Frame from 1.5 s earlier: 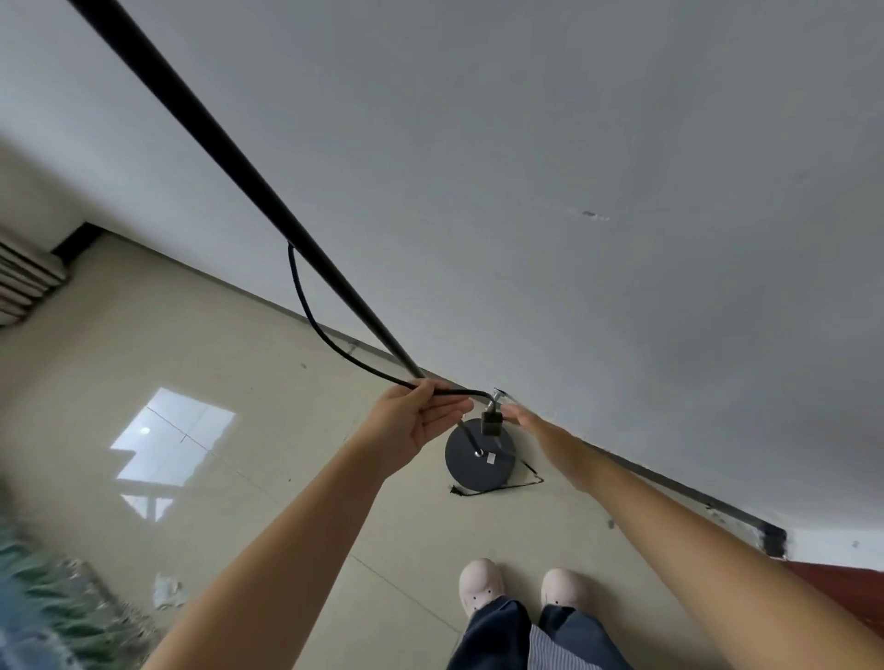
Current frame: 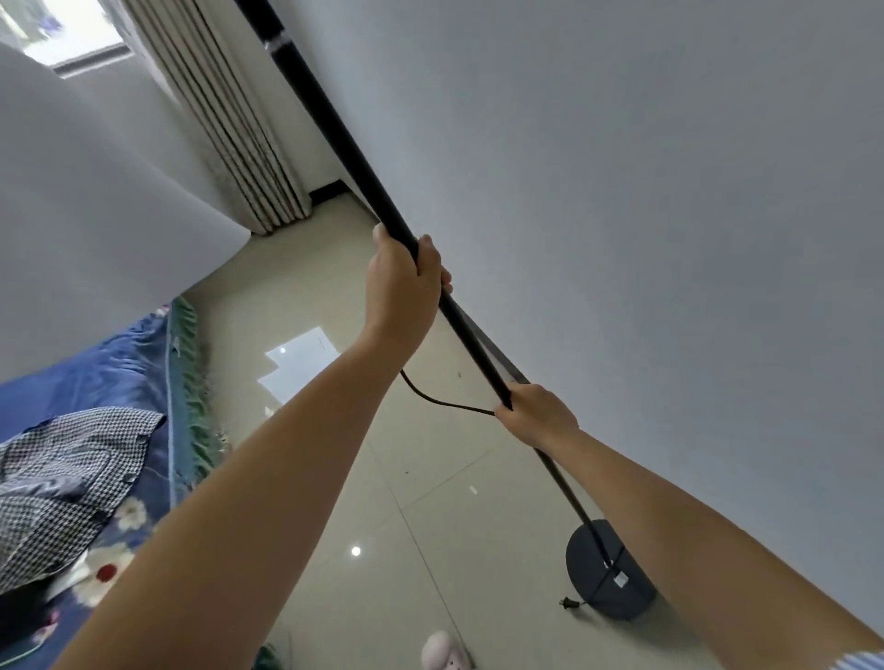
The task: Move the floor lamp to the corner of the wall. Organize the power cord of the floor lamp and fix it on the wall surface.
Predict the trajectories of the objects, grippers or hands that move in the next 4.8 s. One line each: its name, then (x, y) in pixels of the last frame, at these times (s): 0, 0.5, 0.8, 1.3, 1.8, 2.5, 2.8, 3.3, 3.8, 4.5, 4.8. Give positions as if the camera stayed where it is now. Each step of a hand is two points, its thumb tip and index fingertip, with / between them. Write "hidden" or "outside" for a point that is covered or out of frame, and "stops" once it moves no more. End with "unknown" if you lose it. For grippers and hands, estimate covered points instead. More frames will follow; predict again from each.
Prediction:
black floor lamp with white shade: (449, 309) (240, 220) (164, 132) (130, 83) (148, 52) (185, 29) (189, 20) (206, 22) (218, 25) (218, 15) (218, 15)
black power cord with switch and plug: (477, 410) (334, 342) (261, 256) (213, 175) (201, 125) (221, 88) (222, 74) (235, 75) (242, 74) (248, 66) (229, 71)
left hand: (416, 231)/(422, 242) (232, 174)/(221, 177) (156, 97)/(148, 97) (115, 55)/(112, 54) (140, 32)/(141, 34) (177, 11)/(178, 13) (180, 2)/(177, 1) (195, 6)/(192, 7) (207, 5)/(199, 5) (217, 36)/(218, 32) (209, 64)/(217, 59)
right hand: (502, 406)/(511, 417) (352, 330)/(352, 326) (274, 243)/(271, 241) (216, 164)/(220, 172) (209, 119)/(205, 116) (227, 83)/(225, 83) (227, 72)/(226, 68) (236, 69)/(239, 73) (243, 66)/(245, 70) (247, 73)/(245, 67) (224, 75)/(230, 68)

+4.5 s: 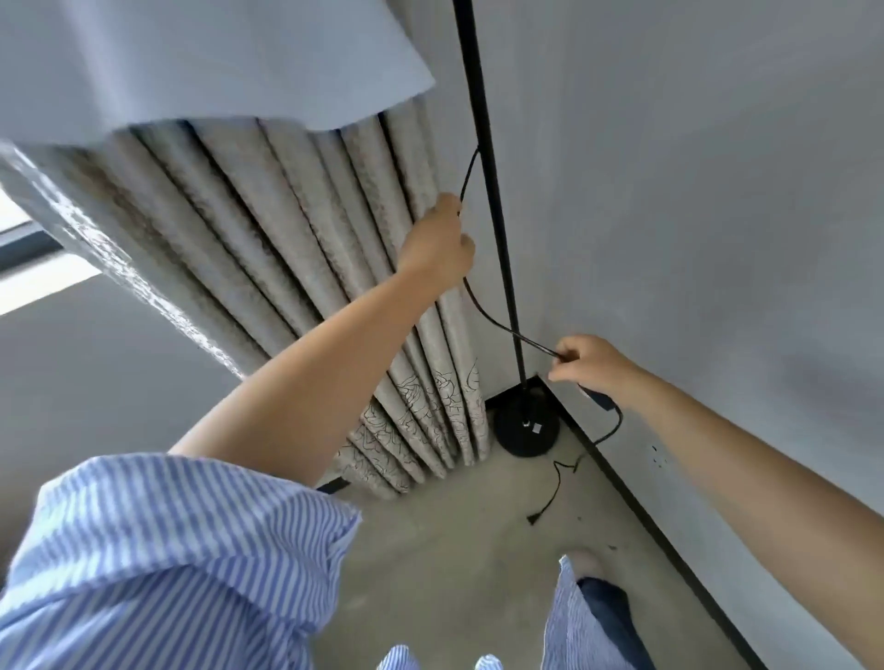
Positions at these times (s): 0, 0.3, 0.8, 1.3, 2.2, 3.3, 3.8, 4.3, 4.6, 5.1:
black power cord with switch and plug: (559, 356) (532, 455) (525, 633) (581, 642) (624, 619) (622, 403) (629, 388) stops
left hand: (455, 236)/(452, 208) (435, 395)/(461, 361) (450, 477)/(527, 444) (460, 423)/(502, 424) (511, 469)/(504, 461) (608, 387)/(602, 385) (586, 374)/(600, 372) (600, 368)/(603, 373) (600, 355)/(600, 359) (585, 362)/(587, 373)
right hand: (550, 380)/(557, 375) (507, 475)/(517, 413) (516, 599)/(511, 604) outside outside (633, 413)/(629, 421) (640, 395)/(643, 398) (645, 391)/(647, 388) (646, 399)/(644, 393) (653, 391)/(652, 385)

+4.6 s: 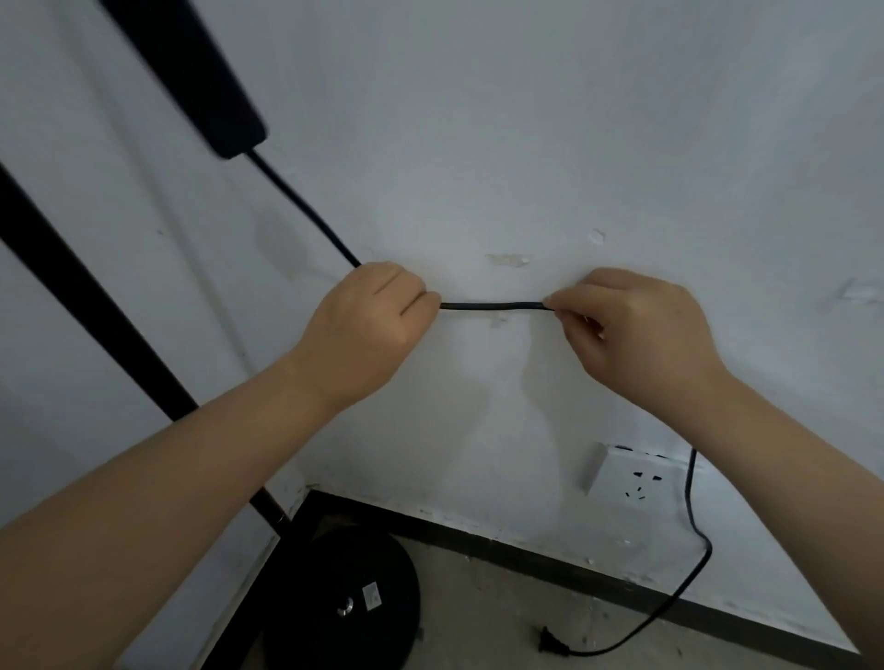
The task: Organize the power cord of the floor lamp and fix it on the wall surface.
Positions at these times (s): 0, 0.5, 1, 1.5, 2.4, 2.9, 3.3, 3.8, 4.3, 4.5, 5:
black power cord with switch and plug: (492, 305) (501, 308) (538, 324) (666, 415) (874, 308) outside outside outside outside outside outside
left hand: (396, 290)/(403, 302) (373, 342)/(396, 355) (419, 309)/(441, 327) (578, 385)/(598, 394) (783, 312)/(793, 292) (860, 301)/(812, 303) (834, 294)/(862, 296) outside/(883, 437) outside outside outside
right hand: (570, 308)/(548, 305) (568, 277)/(546, 279) (604, 330)/(580, 320) (695, 432)/(694, 457) outside outside outside outside outside outside outside/(841, 534)

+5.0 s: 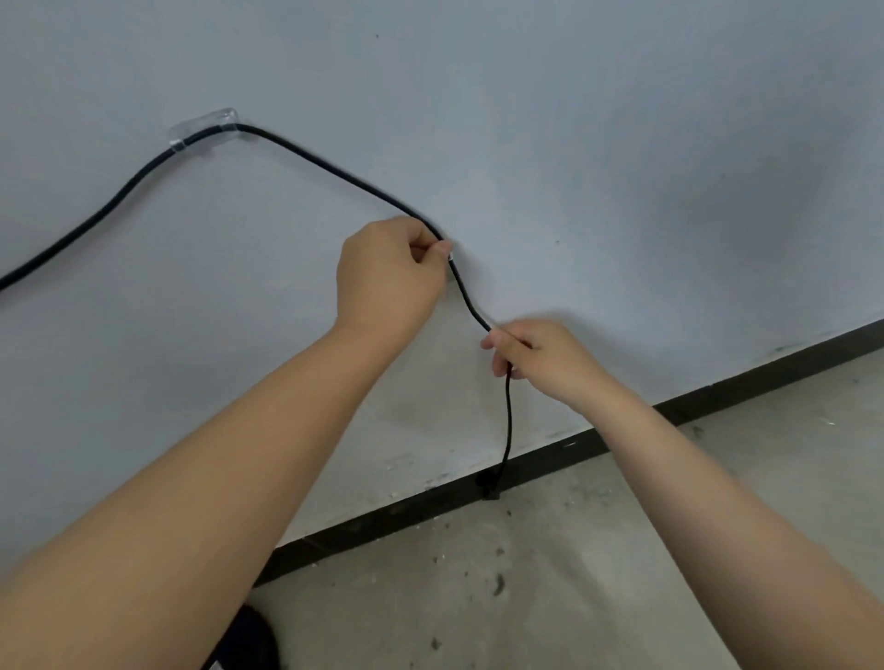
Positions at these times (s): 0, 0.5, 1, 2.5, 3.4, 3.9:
black power cord with switch and plug: (394, 203) (395, 209) (476, 346) (434, 407) (442, 407) (454, 408)
left hand: (437, 234)/(438, 259) (393, 248)/(427, 248) (337, 492)/(357, 485) (354, 507)/(366, 511) (377, 501)/(382, 508) (353, 511)/(360, 493)
right hand: (488, 331)/(476, 352) (452, 340)/(445, 366) (440, 435)/(461, 451) (407, 443)/(427, 454) (413, 439)/(412, 464) (441, 440)/(437, 460)

